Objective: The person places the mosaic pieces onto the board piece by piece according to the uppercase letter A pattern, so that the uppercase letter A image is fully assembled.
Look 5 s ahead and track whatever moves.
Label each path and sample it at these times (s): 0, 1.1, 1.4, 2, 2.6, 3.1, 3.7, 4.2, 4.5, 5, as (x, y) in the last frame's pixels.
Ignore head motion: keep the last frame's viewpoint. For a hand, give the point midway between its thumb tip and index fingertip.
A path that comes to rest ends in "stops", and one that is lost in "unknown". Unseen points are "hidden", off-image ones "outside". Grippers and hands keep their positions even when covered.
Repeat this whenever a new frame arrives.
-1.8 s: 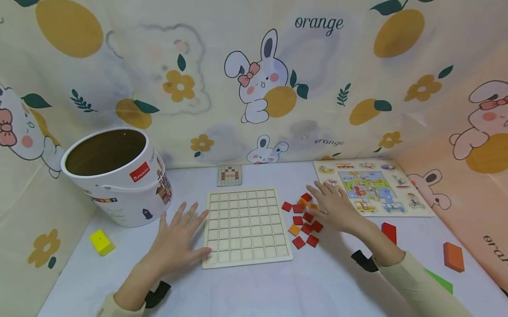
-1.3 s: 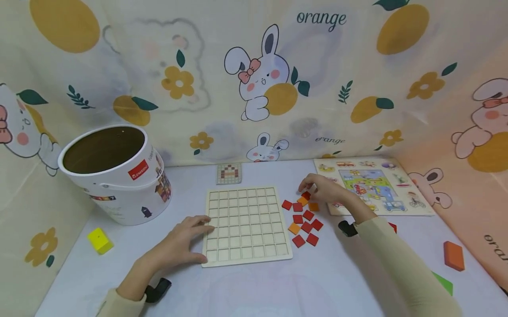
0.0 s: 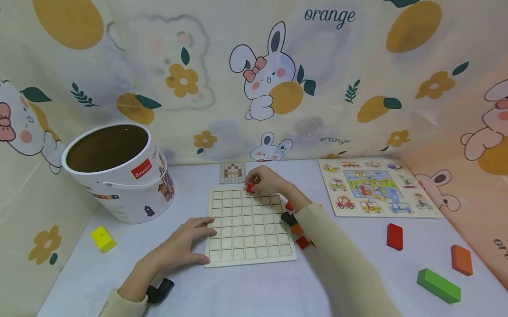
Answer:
red square mosaic tile: (302, 208) (302, 208) (302, 208) (302, 208) (301, 208) (273, 199) (235, 201) stops
right hand: (254, 187) (249, 192) (255, 187) (299, 202) (302, 206) (275, 197) (238, 199) (240, 199) (252, 191) (304, 206)

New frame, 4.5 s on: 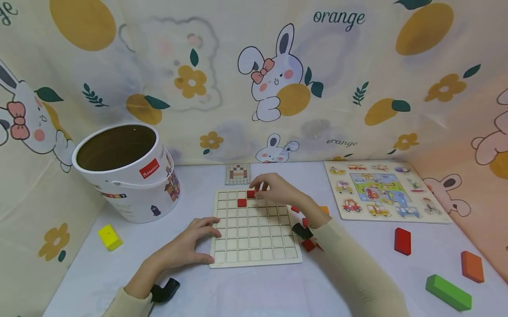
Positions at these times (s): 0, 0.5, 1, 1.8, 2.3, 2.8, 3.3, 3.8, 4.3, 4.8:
red square mosaic tile: (319, 218) (319, 218) (317, 218) (319, 219) (299, 206) (263, 200) stops
right hand: (258, 192) (310, 208) (320, 216) (320, 220) (303, 203) (266, 197) (265, 200) (288, 197) (297, 206) (293, 204)

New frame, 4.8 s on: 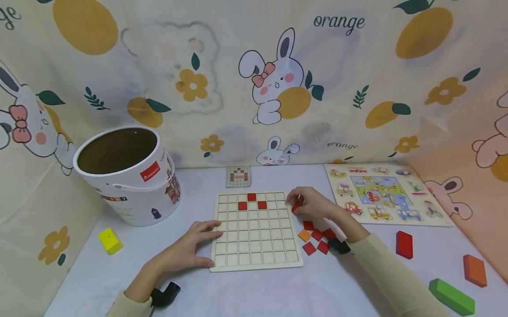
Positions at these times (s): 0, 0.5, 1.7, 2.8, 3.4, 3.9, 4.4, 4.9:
red square mosaic tile: (296, 207) (246, 207) (232, 215) stops
red square mosaic tile: (329, 233) (329, 233) (329, 233) (328, 233) (328, 235) (307, 222) (233, 221) (232, 225)
right hand: (294, 206) (250, 206) (235, 215) (320, 229) (327, 235) (305, 224) (237, 219) (237, 223)

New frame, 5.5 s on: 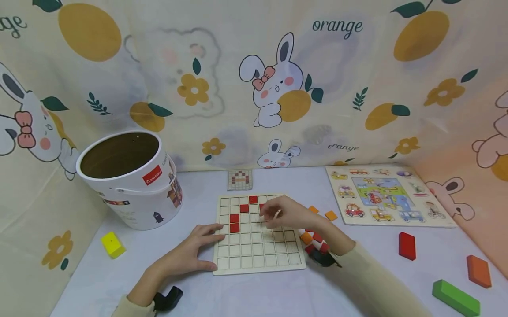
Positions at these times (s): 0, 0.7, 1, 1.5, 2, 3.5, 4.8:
red square mosaic tile: (325, 248) (329, 250) (334, 247) (294, 234) (236, 235) stops
red square mosaic tile: (318, 237) (318, 237) (318, 237) (318, 237) (318, 237) (318, 237) (307, 225)
right hand: (269, 222) (326, 251) (329, 249) (293, 235) (241, 235) (308, 220) (307, 224)

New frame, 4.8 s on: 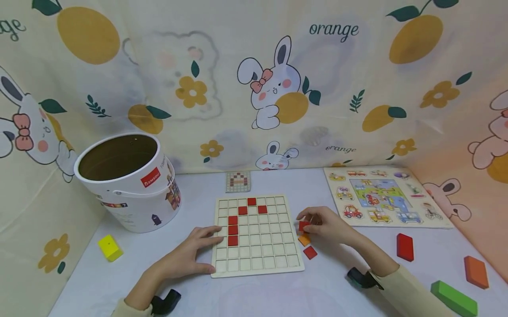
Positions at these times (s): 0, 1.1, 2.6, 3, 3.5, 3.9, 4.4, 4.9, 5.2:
red square mosaic tile: (305, 226) (274, 216) stops
red square mosaic tile: (308, 229) (308, 229) (307, 228) (308, 228) (309, 230) (310, 231) (275, 226) stops
right hand: (305, 225) (276, 214) (312, 228) (311, 229) (312, 228) (311, 229) (279, 224) stops

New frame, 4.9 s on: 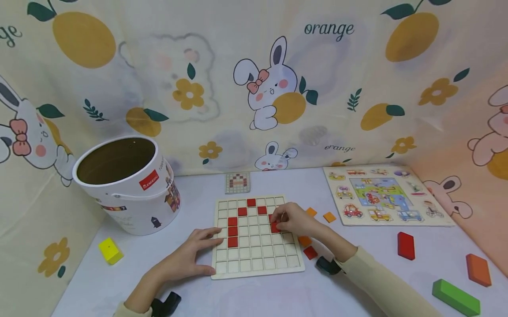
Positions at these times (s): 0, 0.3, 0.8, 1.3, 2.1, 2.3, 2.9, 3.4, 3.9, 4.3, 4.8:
red square mosaic tile: (310, 253) (310, 253) (310, 253) (310, 254) (312, 259) (310, 259) (276, 237) stops
right hand: (279, 224) (279, 225) (279, 226) (307, 243) (313, 261) (310, 257) (277, 235) (278, 237) (281, 234) (317, 213) (329, 216)

